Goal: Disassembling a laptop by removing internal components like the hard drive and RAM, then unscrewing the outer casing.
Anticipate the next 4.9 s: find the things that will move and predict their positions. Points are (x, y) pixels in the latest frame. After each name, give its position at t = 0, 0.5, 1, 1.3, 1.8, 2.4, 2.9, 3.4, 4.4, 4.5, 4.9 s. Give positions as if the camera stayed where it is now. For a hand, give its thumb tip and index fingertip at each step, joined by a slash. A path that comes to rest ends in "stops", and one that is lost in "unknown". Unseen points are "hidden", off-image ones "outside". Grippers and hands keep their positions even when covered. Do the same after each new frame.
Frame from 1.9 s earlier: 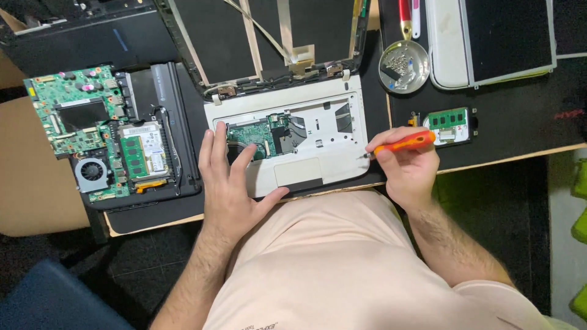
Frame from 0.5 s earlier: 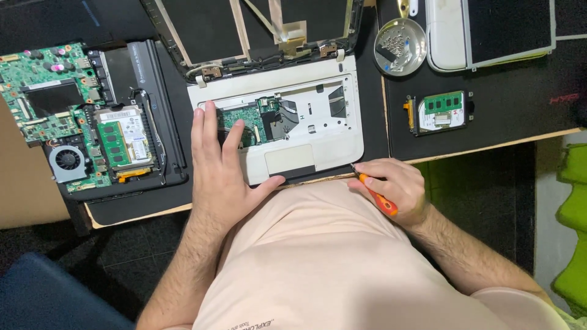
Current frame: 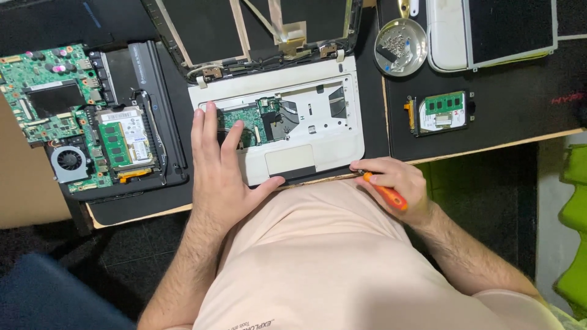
small black and white laptop: (273, 110) (276, 114) (276, 110) (276, 104) (276, 104) (274, 89) (284, 120) (295, 128) (277, 122) (286, 116) (288, 113)
orange-handled screwdriver: (382, 190) (389, 139) (404, 118) (398, 111) (424, 63) (457, 33) (417, 128) (409, 112) (399, 116) (407, 114) (411, 116)
left hand: (284, 176)/(240, 122) (263, 180)/(226, 148) (257, 179)/(218, 147) (235, 134)/(181, 86) outside (96, 35)/(128, 46) (232, 189)/(243, 182) (254, 175)/(240, 124) (200, 143)/(211, 125) (205, 139)/(215, 120) (211, 140)/(217, 114)
right hand: (355, 183)/(369, 182) (365, 143)/(372, 136) (402, 113)/(381, 133) (384, 106)/(376, 122) (403, 58)/(387, 22) (424, 38)/(424, 53) (376, 137)/(399, 135) (404, 116)/(401, 122) (359, 126)/(383, 126) (364, 124)/(388, 123) (377, 120)/(395, 124)

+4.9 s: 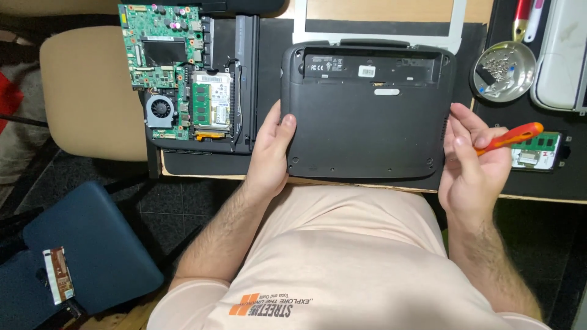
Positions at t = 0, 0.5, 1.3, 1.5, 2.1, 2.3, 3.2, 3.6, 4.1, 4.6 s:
small black and white laptop: (366, 109) (368, 112) (366, 75) stops
orange-handled screwdriver: (502, 141) (515, 149) (511, 124) (486, 147) (467, 148) (461, 148) (466, 139) (476, 144) (469, 146) (468, 147)
left hand: (291, 117)/(299, 94) (296, 123)/(286, 86) (302, 97)/(291, 54) (325, 139)/(319, 97) (334, 141)/(326, 97) stops
right hand: (460, 136)/(479, 145) (474, 143)/(489, 150) (514, 123)/(480, 129) (458, 141)/(480, 125) (443, 136)/(471, 139) (443, 136)/(476, 143) (464, 143)/(477, 125) (488, 149)/(491, 135) (476, 153)/(482, 140) (471, 156)/(482, 142)

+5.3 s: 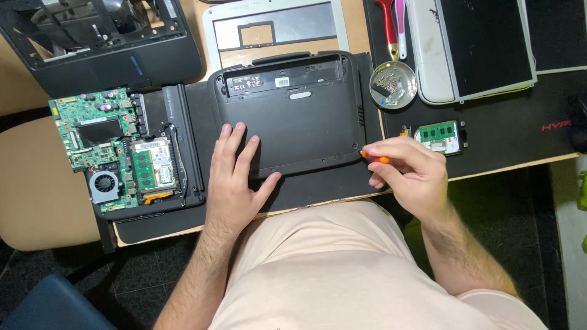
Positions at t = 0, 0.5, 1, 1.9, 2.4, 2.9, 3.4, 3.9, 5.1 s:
orange-handled screwdriver: (376, 157) (381, 149) (379, 150) (382, 150) (379, 148) (383, 149) (379, 146) (379, 147) (387, 144)
right hand: (370, 162)/(370, 151) (397, 144)/(388, 139) (395, 145)/(371, 142) (386, 149)/(387, 137) (401, 137)/(372, 136) (380, 156)/(387, 134) (389, 143)/(376, 138) (391, 148)/(382, 126) (382, 141)/(385, 133)

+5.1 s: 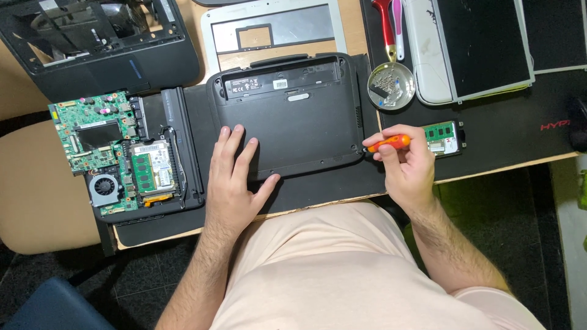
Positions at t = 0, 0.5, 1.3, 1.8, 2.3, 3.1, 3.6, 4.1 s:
orange-handled screwdriver: (386, 144) (408, 133) (441, 73) (351, 130) (346, 151) (336, 158) (333, 161) (344, 166)
left hand: (277, 174)/(257, 140) (277, 174)/(257, 140) (276, 175)/(257, 143) (263, 178)/(239, 150) (264, 180)/(246, 155) stops
right hand: (382, 141)/(385, 133) (411, 132)/(412, 122) (424, 71)/(431, 69) (332, 134)/(330, 132) (333, 159)/(345, 141) (325, 159)/(327, 157) (339, 163)/(333, 159) (341, 174)/(352, 161)

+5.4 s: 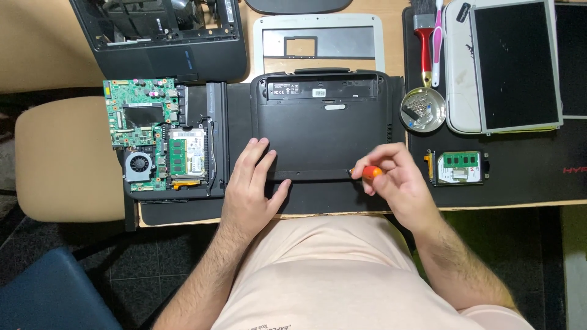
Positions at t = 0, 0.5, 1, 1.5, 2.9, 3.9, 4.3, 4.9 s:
orange-handled screwdriver: (368, 172) (364, 172) (369, 169) (369, 165) (358, 153) (309, 171) stops
right hand: (374, 175)/(368, 157) (371, 172)/(361, 169) (379, 169)/(370, 153) (363, 169)/(361, 157) (336, 164)/(353, 137) (299, 174)/(303, 162) (305, 174)/(313, 161) (304, 174)/(313, 164)

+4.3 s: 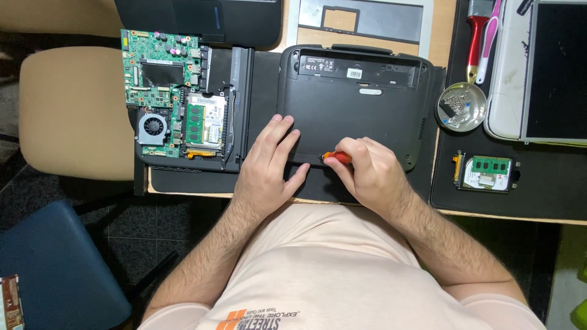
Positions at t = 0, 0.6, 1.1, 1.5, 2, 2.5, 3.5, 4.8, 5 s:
orange-handled screwdriver: (337, 157) (338, 158) (319, 168) (324, 166) (329, 165) (327, 160) (326, 159) (338, 150) (347, 145)
right hand: (328, 160)/(338, 147) (327, 160)/(339, 150) (319, 165)/(311, 153) (329, 165)/(307, 162) (319, 176)/(324, 153) (327, 161)/(315, 162) (326, 160)/(315, 159) (329, 156)/(326, 138) (342, 149)/(341, 132)

